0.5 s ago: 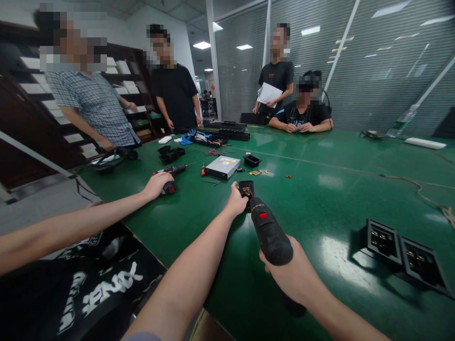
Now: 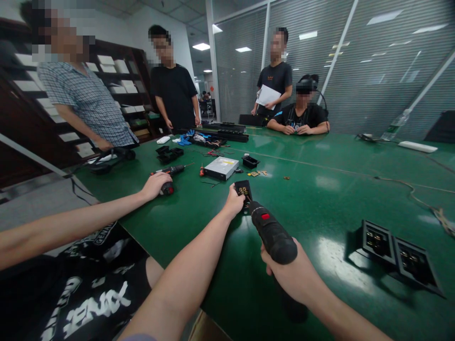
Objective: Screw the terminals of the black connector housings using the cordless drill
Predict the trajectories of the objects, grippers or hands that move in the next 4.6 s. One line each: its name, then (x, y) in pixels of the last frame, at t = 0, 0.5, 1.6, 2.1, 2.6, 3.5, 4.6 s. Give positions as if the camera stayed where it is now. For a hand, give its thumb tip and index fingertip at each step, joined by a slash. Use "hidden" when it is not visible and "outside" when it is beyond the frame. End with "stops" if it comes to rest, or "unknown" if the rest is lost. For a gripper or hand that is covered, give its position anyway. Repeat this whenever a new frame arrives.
right hand: (264, 253)/(263, 253) (265, 246)/(263, 241) (263, 246)/(261, 245) (263, 247)/(266, 253) stops

